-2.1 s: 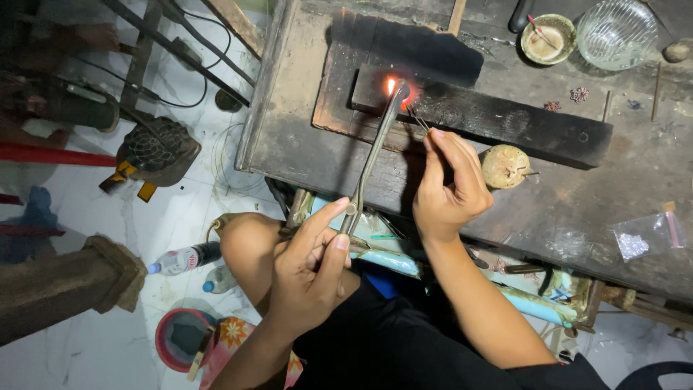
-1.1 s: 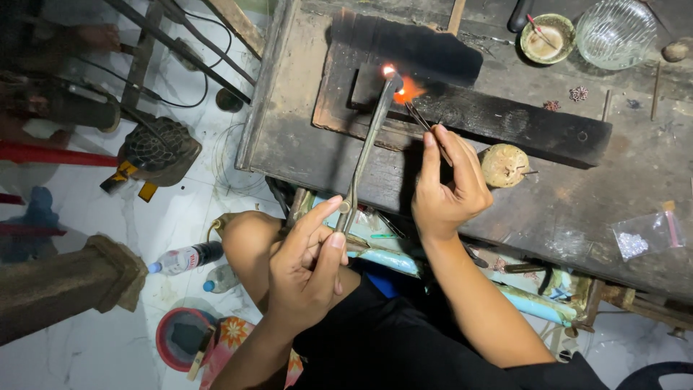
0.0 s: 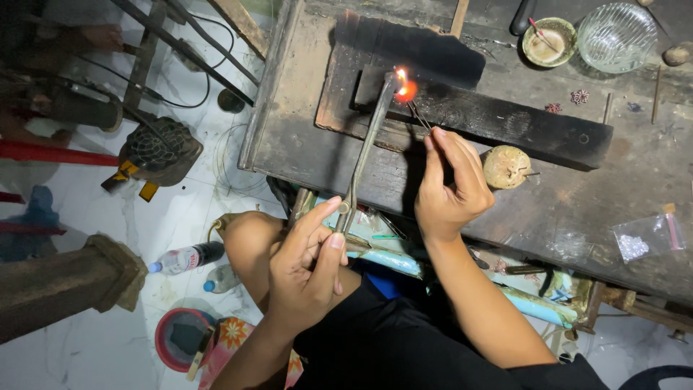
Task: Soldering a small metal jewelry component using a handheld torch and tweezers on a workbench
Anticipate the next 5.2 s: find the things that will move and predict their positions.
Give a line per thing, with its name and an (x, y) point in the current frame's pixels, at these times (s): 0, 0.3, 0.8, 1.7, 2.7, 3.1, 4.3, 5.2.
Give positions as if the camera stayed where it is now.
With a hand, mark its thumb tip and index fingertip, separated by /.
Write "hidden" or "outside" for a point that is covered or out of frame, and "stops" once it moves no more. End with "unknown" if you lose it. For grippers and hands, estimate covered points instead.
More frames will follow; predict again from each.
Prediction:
metal gas soldering torch: (358, 172) (358, 172) (355, 175) (337, 179) (339, 179) (341, 177) (369, 158) (360, 156)
metal tweezers: (428, 128) (428, 128) (427, 126) (416, 129) (423, 121) (423, 121) (421, 121) (447, 124)
left hand: (337, 238)/(336, 201) (337, 238)/(336, 200) (334, 241)/(335, 203) (321, 246)/(318, 209) (321, 245)/(320, 206) (324, 245)/(322, 206) (346, 211)/(357, 174) (339, 214)/(345, 175)
right hand: (433, 139)/(437, 134) (432, 138)/(435, 134) (431, 142)/(424, 140) (423, 146)/(420, 144) (432, 126)/(436, 117) (432, 125)/(434, 117) (434, 133)/(420, 129) (448, 138)/(454, 140)

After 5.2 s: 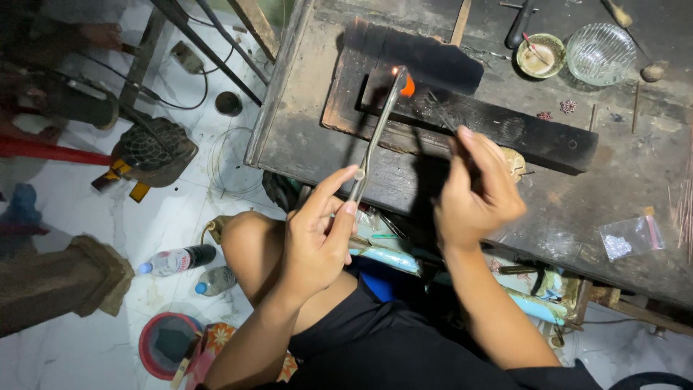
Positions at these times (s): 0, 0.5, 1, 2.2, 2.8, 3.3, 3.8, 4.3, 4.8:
metal gas soldering torch: (370, 151) (370, 163) (380, 163) (392, 167) (389, 169) (390, 172) (389, 170) (390, 160) (389, 158)
metal tweezers: (452, 124) (601, 221) (546, 216) (542, 212) (540, 212) (539, 211) (540, 212) (541, 212) (539, 203)
left hand: (348, 206)/(355, 169) (347, 229)/(348, 191) (358, 229)/(360, 189) (362, 228)/(369, 191) (362, 230)/(367, 192) (361, 233)/(368, 195) (360, 231)/(365, 194) (356, 223)/(366, 186) (357, 221)/(366, 186)
right hand: (452, 137)/(459, 138) (614, 228)/(627, 231) (555, 220)/(565, 222) (545, 215)/(559, 222) (544, 215)/(556, 222) (544, 216)/(555, 222) (544, 216)/(555, 223) (541, 214)/(555, 218) (553, 204)/(560, 211)

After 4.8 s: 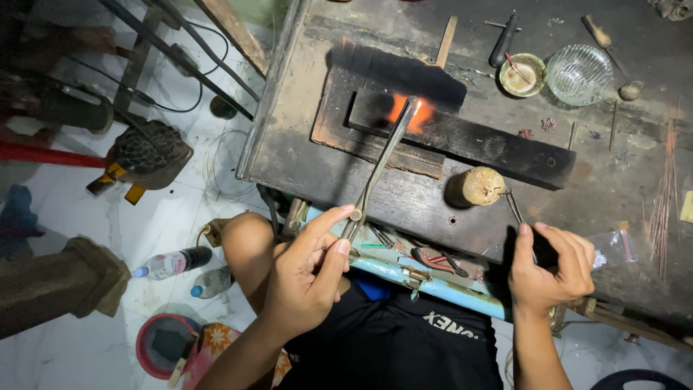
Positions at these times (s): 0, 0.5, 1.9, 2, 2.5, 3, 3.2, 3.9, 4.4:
metal gas soldering torch: (371, 183) (370, 186) (351, 191) (348, 190) (347, 196) (341, 186) stops
left hand: (341, 243)/(349, 209) (341, 245)/(347, 210) (328, 251)/(330, 214) (326, 251)/(327, 215) (322, 257)/(325, 220) (315, 252)/(320, 209) stops

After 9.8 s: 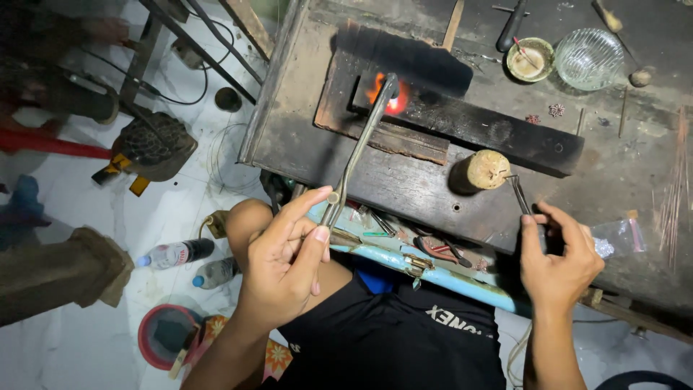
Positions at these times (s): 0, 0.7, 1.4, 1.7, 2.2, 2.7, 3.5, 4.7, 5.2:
metal gas soldering torch: (350, 169) (356, 170) (362, 169) (367, 172) (366, 172) (367, 173) (366, 170) (372, 167) (374, 171)
metal tweezers: (526, 210) (527, 213) (552, 209) (544, 210) (541, 209) stops
left hand: (320, 231)/(326, 191) (325, 231)/(333, 193) (332, 231)/(339, 191) (336, 231)/(343, 194) (335, 233)/(342, 194) (336, 233)/(341, 193) (335, 230)/(344, 190) (340, 226)/(347, 188) (340, 230)/(350, 191)
right hand: (532, 217)/(541, 205) (528, 223)/(534, 217) (555, 220)/(560, 221) (546, 217)/(551, 222) (543, 216)/(549, 221) stops

